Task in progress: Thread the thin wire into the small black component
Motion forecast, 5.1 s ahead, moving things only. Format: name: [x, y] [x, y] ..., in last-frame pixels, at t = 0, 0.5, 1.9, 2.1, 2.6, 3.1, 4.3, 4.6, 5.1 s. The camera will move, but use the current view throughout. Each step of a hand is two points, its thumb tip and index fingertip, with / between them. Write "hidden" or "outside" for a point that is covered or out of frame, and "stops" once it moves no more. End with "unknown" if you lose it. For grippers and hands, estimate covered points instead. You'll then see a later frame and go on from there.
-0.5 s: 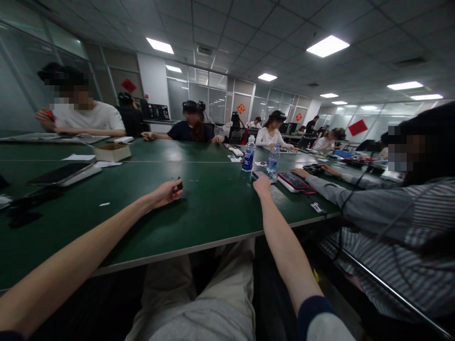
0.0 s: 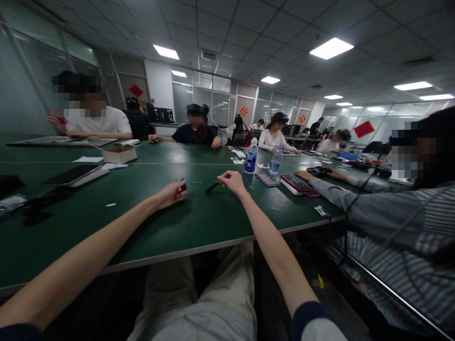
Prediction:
thin metal-tipped tool with dark handle: [213, 187] [196, 185] [200, 189] [200, 189] [193, 190] [193, 192] [192, 190] [193, 189] [203, 184]
right hand: [220, 177]/[221, 179] [193, 175]/[195, 179] [193, 190]/[198, 191] [193, 190]/[200, 192] [192, 194]/[195, 191] [190, 196]/[191, 195] [190, 192]/[191, 196] [194, 187]/[194, 190] [200, 187]/[202, 188]

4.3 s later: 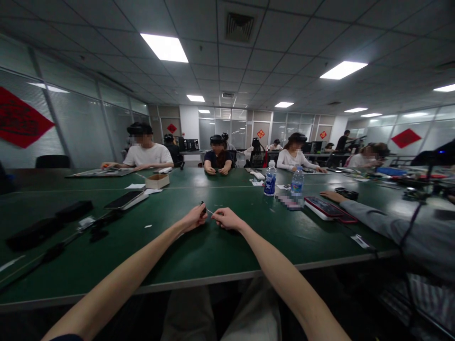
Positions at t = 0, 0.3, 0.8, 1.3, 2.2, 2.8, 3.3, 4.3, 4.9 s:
thin metal-tipped tool with dark handle: [215, 214] [216, 212] [224, 207] [220, 215] [219, 216] [220, 215] [219, 214] [227, 206] [221, 214]
right hand: [213, 216]/[214, 219] [217, 210]/[216, 214] [222, 210]/[223, 211] [215, 217]/[217, 218] [215, 218]/[218, 220] [216, 214]/[221, 217] [216, 213]/[221, 217] [225, 205]/[228, 211] [217, 215]/[220, 217]

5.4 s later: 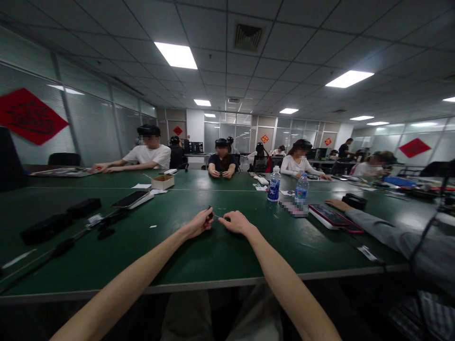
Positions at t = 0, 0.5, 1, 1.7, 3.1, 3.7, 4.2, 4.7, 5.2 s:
thin metal-tipped tool with dark handle: [225, 218] [224, 217] [224, 218] [224, 215] [224, 217] [224, 218] [222, 218] [224, 217] [233, 207]
right hand: [220, 220]/[223, 222] [220, 219]/[224, 221] [220, 219]/[224, 221] [222, 214]/[226, 219] [221, 218]/[224, 221] [220, 220]/[225, 221] [219, 220]/[223, 222] [219, 219]/[224, 221] [230, 207]/[233, 213]

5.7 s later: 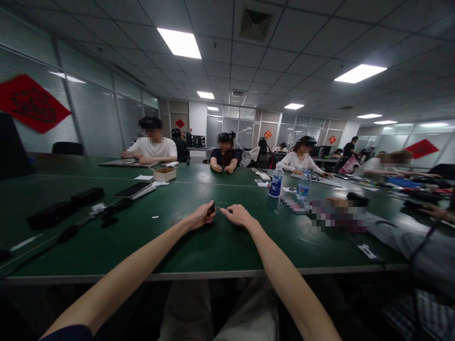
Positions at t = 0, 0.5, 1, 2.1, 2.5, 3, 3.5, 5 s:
thin metal-tipped tool with dark handle: [227, 210] [226, 212] [226, 211] [240, 199] [230, 205] [224, 207] stops
left hand: [214, 201]/[217, 210] [215, 201]/[216, 211] [215, 202]/[216, 210] [221, 210]/[220, 216] [218, 215]/[220, 213] [216, 215]/[222, 212] [218, 210]/[221, 211] [221, 209]/[221, 211]
right hand: [222, 209]/[227, 217] [221, 213]/[228, 219] [222, 211]/[229, 217] [240, 198]/[242, 207] [227, 204]/[232, 212] [222, 209]/[223, 205] [222, 209]/[224, 210] [224, 209]/[227, 214]

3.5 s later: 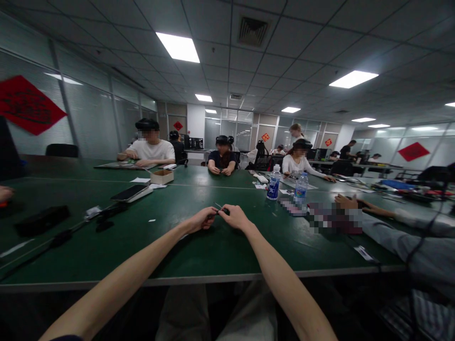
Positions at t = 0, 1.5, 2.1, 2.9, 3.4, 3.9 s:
left hand: [216, 213]/[218, 214] [219, 212]/[219, 214] [218, 211]/[220, 212] [212, 204]/[213, 211] [208, 202]/[211, 210] [208, 201]/[210, 210]
right hand: [220, 212]/[221, 212] [222, 212]/[225, 216] [221, 212]/[224, 216] [222, 211]/[220, 214] [219, 216]/[218, 220] [219, 216]/[218, 221]

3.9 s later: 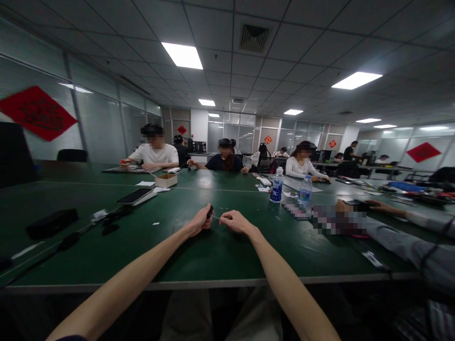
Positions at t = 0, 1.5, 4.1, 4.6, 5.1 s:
thin metal-tipped tool with dark handle: [225, 218] [216, 219] [218, 213] [269, 206] [237, 210]
small black cap piece: hidden hidden [208, 208] [231, 212] [231, 212]
left hand: [211, 204]/[213, 213] [205, 204]/[205, 215] stops
right hand: [222, 220]/[221, 224] [215, 220]/[214, 225] [219, 216]/[220, 215] [266, 206]/[268, 208] [235, 213]/[240, 210]

